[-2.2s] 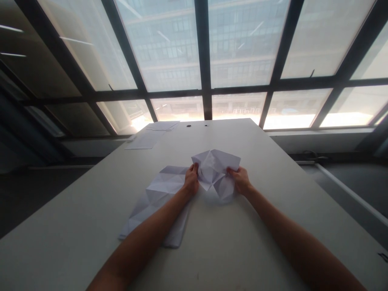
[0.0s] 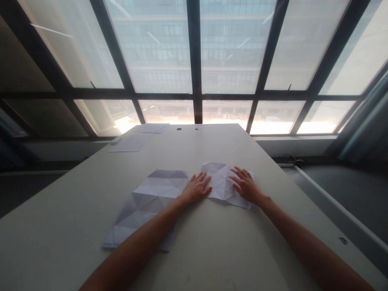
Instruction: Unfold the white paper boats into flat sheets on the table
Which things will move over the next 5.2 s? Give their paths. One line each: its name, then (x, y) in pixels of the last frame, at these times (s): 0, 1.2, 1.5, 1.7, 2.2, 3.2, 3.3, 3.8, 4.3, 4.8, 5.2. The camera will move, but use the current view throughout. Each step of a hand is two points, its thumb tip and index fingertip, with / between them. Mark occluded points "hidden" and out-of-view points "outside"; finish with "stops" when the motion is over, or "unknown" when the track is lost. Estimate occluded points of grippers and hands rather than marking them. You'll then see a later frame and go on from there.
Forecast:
creased white paper sheet: (223, 184) (214, 203) (211, 198) (211, 199) (213, 197) (212, 196) (211, 196) (213, 190) stops
left hand: (211, 188)/(210, 177) (199, 178)/(204, 173) (207, 189)/(208, 180) (203, 187)/(204, 178) (206, 178)/(206, 171) (205, 184)/(207, 175) (203, 183)/(205, 175) (214, 189)/(215, 178) unknown
right hand: (236, 185)/(228, 176) (208, 204)/(210, 190) (208, 191)/(208, 183) (208, 185)/(208, 176) (211, 185)/(211, 175) (209, 187)/(209, 177) (207, 192)/(209, 180) (215, 187)/(213, 177) (231, 177)/(231, 169) (217, 186)/(217, 176) (225, 181)/(229, 172)

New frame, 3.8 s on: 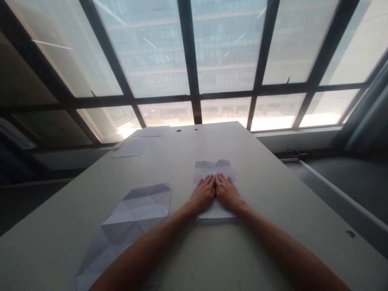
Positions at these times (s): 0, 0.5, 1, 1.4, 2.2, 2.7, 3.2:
right hand: (217, 187)/(214, 177) (232, 176)/(232, 168) (218, 186)/(219, 176) (227, 181)/(230, 171) (216, 187)/(215, 177) (219, 185)/(219, 177) (222, 180)/(220, 176)

